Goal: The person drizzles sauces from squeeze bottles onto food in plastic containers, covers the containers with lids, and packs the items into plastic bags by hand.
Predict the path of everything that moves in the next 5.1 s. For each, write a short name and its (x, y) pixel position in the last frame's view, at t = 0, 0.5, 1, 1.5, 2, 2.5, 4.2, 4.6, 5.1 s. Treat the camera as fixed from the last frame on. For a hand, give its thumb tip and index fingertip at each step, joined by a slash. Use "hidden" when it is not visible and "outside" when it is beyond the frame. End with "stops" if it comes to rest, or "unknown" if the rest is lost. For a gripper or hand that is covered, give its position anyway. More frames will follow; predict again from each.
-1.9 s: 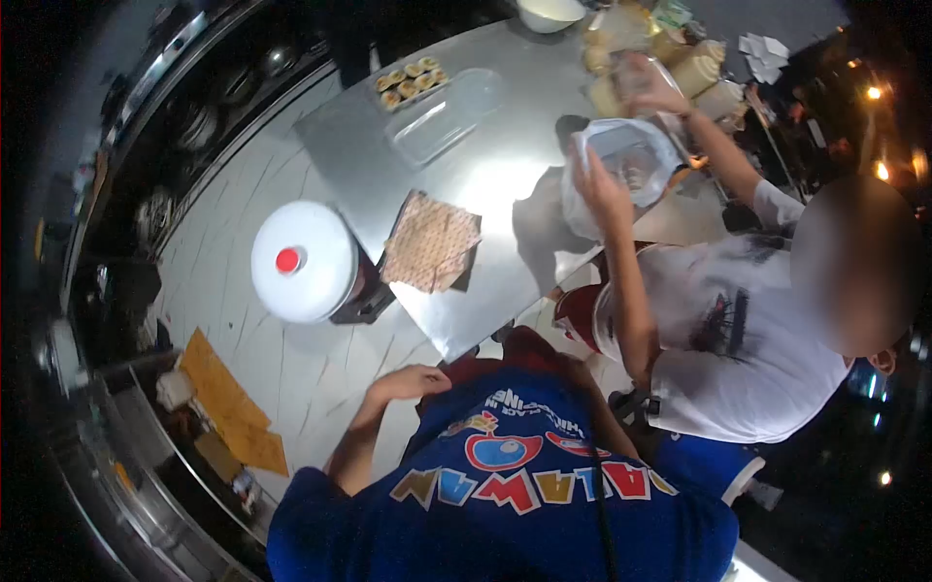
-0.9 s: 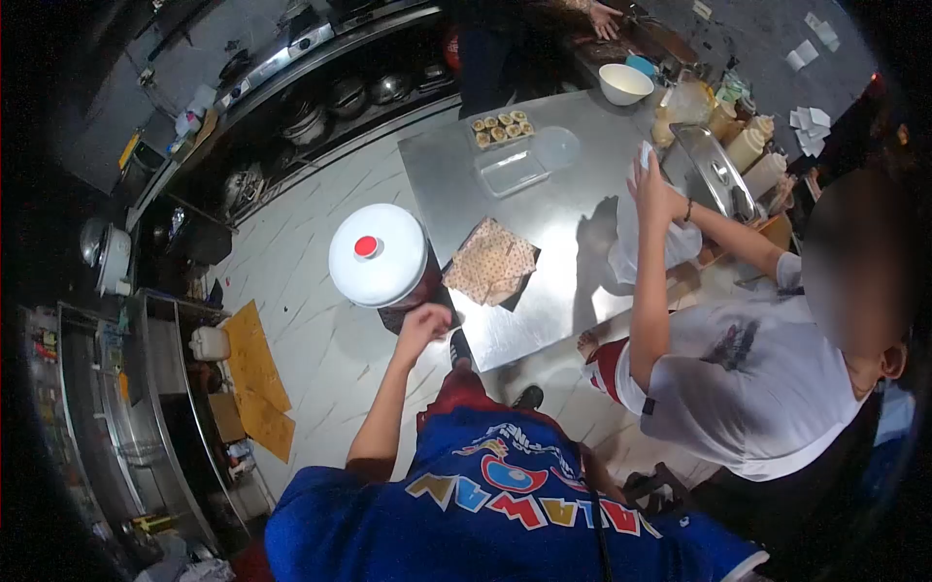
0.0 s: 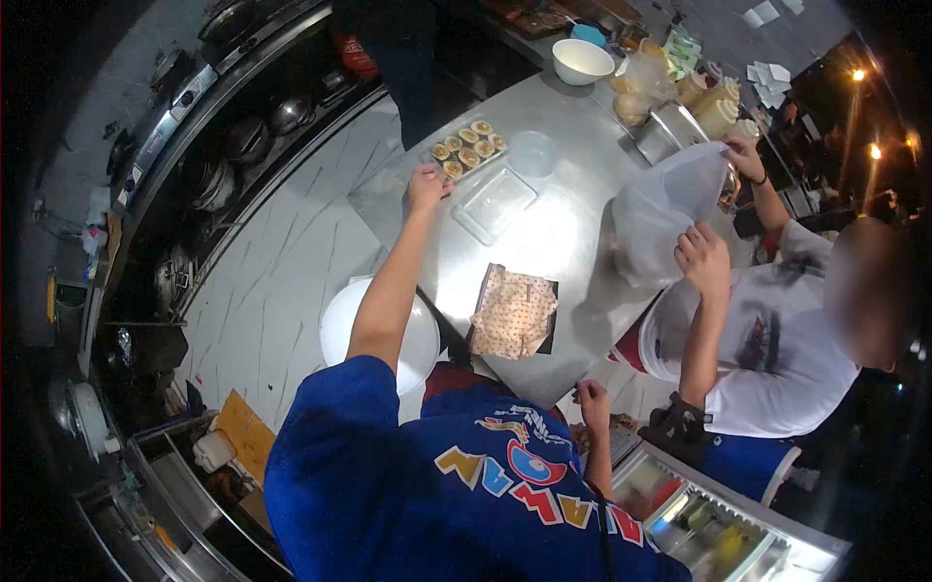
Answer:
clear container of sushi rolls: (467, 148) (468, 151) (464, 185) (510, 240) (538, 245) stops
shallow clear rectangular container: (494, 205) (494, 205) (516, 224) (550, 87) (537, 103) stops
squeeze bottle of pale yellow sauce: hidden hidden hidden hidden hidden hidden hidden (594, 246) (585, 328)
left hand: (445, 170)/(436, 165) (448, 175)/(437, 166) (447, 213)/(432, 206) (488, 276)/(477, 262) (510, 265)/(501, 262) (658, 50)/(655, 47) unknown
right hand: (578, 383)/(575, 387) (539, 312)/(545, 318) (534, 228)/(539, 234) (549, 102)/(553, 113) (558, 104)/(572, 120) (614, 219)/(598, 213) unknown

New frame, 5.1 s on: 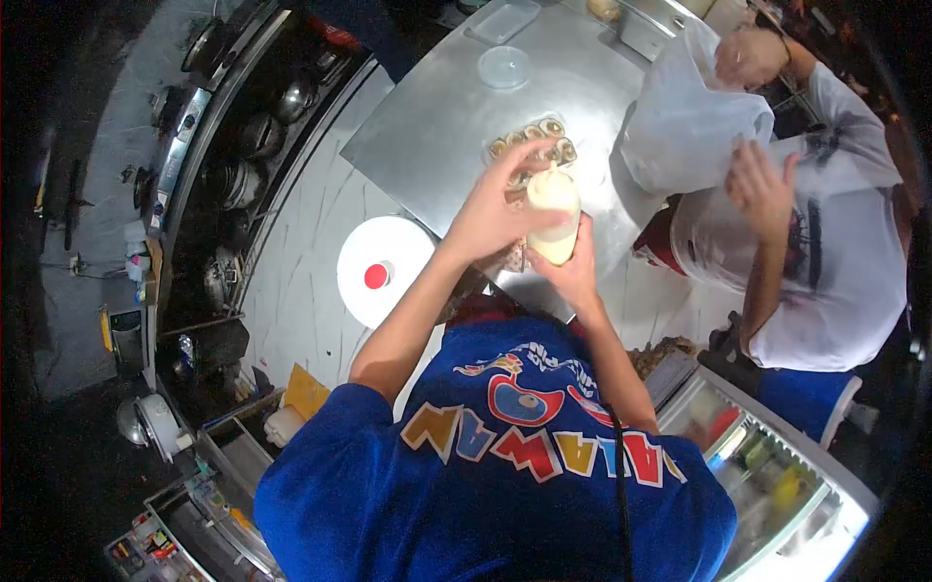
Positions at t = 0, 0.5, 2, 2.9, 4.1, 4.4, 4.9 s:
squeeze bottle of pale yellow sauce: (552, 212) (575, 237) (507, 99) (496, 104) (492, 109) stops
left hand: (564, 216)/(554, 161) (593, 265)/(578, 206) (454, 143)/(458, 135) (456, 149)/(459, 143) stops
right hand: (526, 253)/(562, 208) (611, 249)/(568, 235) (484, 104)/(505, 86) (479, 95)/(498, 86) (479, 99)/(492, 87) stops

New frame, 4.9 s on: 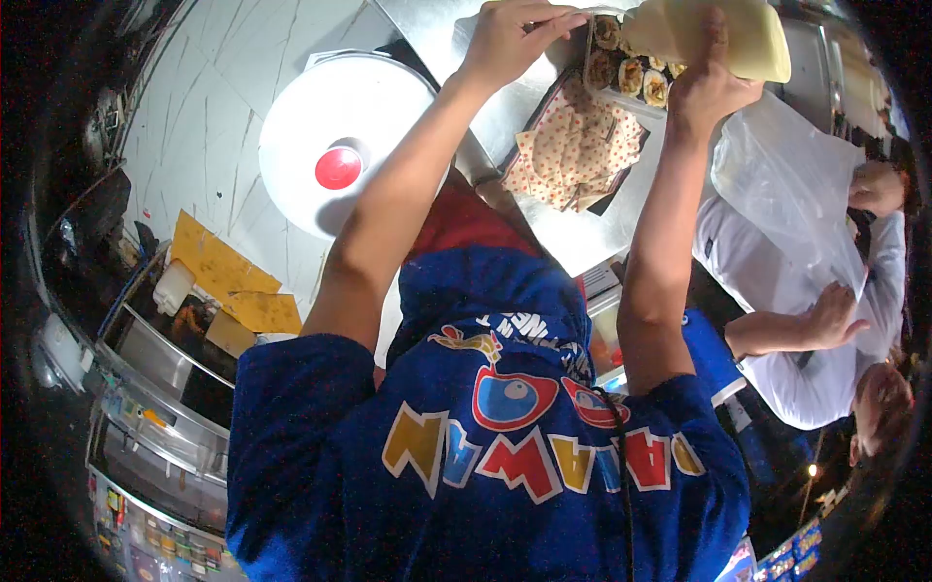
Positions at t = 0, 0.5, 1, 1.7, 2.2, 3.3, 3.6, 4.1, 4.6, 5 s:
squeeze bottle of pale yellow sauce: (706, 35) (812, 139) (726, 56) (705, 38) (701, 36) (728, 56) (728, 53) (732, 59) (752, 76) (751, 72)
small white plastic fork: (580, 13) (689, 37) (600, 12) (583, 12) hidden hidden hidden hidden (656, 39) (661, 37)
left hand: (573, 20)/(575, 13) (646, 37)/(664, 32) (589, 20)/(595, 16) (581, 18)/(580, 23) (582, 19)/(577, 25) (612, 30)/(600, 32) (612, 29)/(600, 29) (619, 28)/(607, 25) (650, 48)/(637, 45) (647, 46)/(634, 42)
right hand: (719, 12)/(727, 11) (824, 116)/(828, 81) (744, 37)/(755, 32) (717, 18)/(725, 15) (713, 13)/(718, 12) (740, 32)/(744, 29) (740, 27)/(745, 27) (751, 38)/(758, 35) (770, 63)/(779, 57) (762, 55)/(767, 50)

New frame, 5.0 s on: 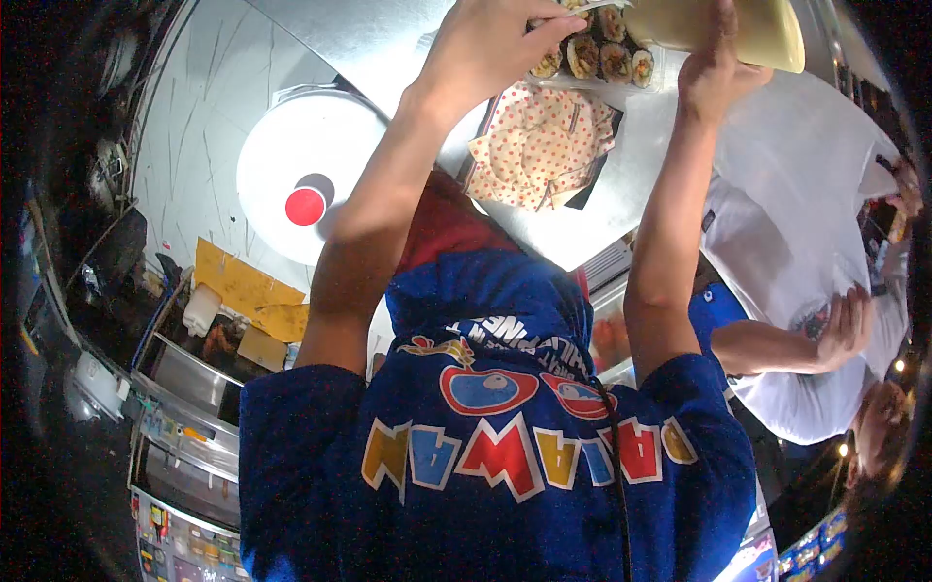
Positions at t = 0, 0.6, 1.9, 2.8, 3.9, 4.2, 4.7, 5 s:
squeeze bottle of pale yellow sauce: (717, 25) (749, 50) (768, 69) (649, 44) (664, 54) (659, 53) (653, 51) (704, 73)
small white plastic fork: (591, 6) (620, 10) (650, 27) (509, 55) (522, 57) (511, 61) (506, 60) (563, 63)
left hand: (573, 21)/(564, 18) (595, 23)/(583, 21) (625, 44)/(614, 29) (474, 83)/(484, 73) (480, 86)/(491, 75) (482, 82)/(481, 77) (476, 85)/(478, 75) (521, 85)/(523, 73)
right hand: (723, 1)/outside (771, 36)/(780, 22) (784, 65)/(797, 48) (650, 21)/(684, 9) (677, 36)/(698, 16) (695, 43)/(695, 17) (692, 41)/(694, 14) (735, 67)/(739, 37)

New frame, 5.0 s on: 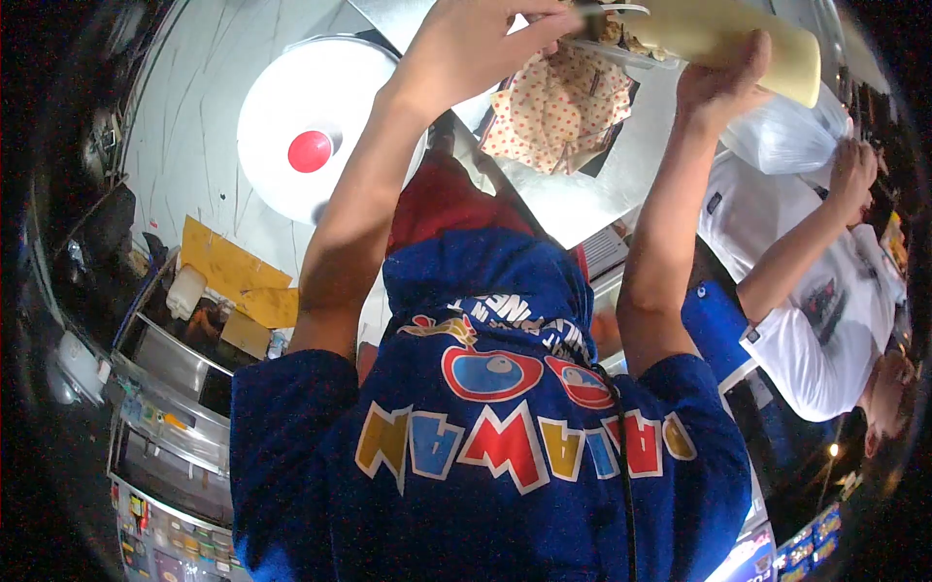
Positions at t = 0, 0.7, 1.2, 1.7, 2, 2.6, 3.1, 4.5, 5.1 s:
squeeze bottle of pale yellow sauce: (725, 42) (714, 35) (715, 32) (718, 38) (746, 53) (735, 54) (731, 46) (749, 61) (753, 69)
small white plastic fork: (606, 9) (592, 9) (589, 8) (606, 10) (617, 12) (620, 19) (615, 18) (626, 18) (640, 25)
left hand: (566, 21)/(564, 16) (574, 24)/(569, 21) (571, 22)/(565, 19) (574, 21)/(570, 21) (597, 21)/(590, 22) (614, 32)/(604, 35) (612, 30)/(602, 35) (636, 32)/(622, 36) (664, 45)/(641, 51)
right hand: (754, 37)/(755, 16) (729, 24)/(736, 14) (730, 16)/(742, 8) (737, 23)/(749, 15) (769, 50)/(777, 33) (751, 44)/(765, 36) (772, 55)/(763, 34) (772, 57)/(780, 45) (768, 63)/(776, 59)

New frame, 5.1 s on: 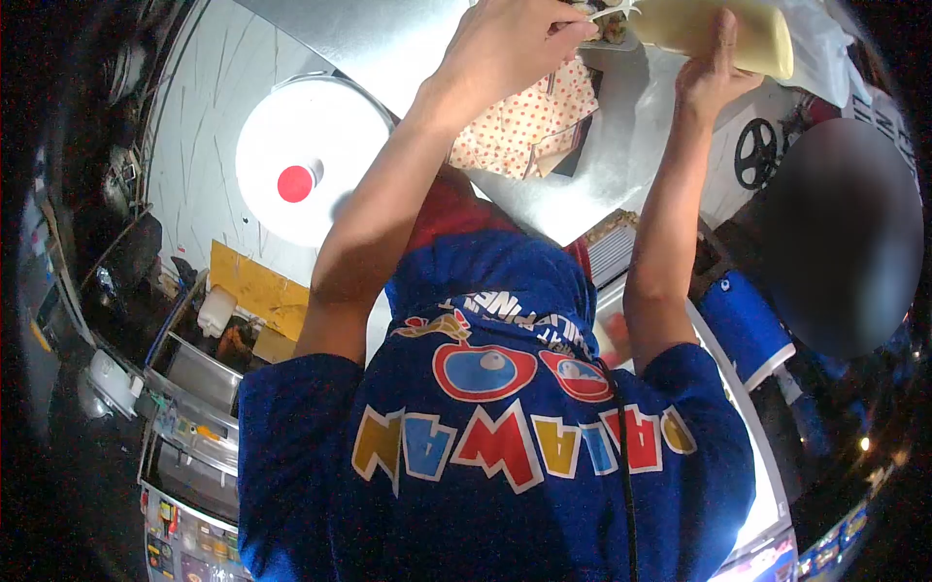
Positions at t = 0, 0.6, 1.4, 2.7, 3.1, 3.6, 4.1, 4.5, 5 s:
squeeze bottle of pale yellow sauce: (712, 31) (712, 27) (678, 119) (673, 185) (724, 158) (768, 202) (743, 162) (730, 142) (749, 97)
small white plastic fork: (606, 12) (604, 13) hidden (681, 150) (637, 64) (637, 64) hidden hidden hidden
left hand: (587, 25)/(570, 38) (587, 23)/(572, 36) (629, 157)/(629, 70) (672, 236)/(690, 165) (739, 196)/(735, 134) (774, 222)/(778, 176) (750, 192)/(750, 137) (741, 173)/(740, 121) (750, 111)/(736, 63)
right hand: (725, 19)/(737, 14) (725, 13)/(746, 11) (732, 144)/(697, 92) (745, 211)/(742, 191) (692, 167)/(665, 155) (752, 177)/(738, 151) (787, 179)/(792, 164) (775, 158)/(779, 147) (769, 98)/(772, 94)

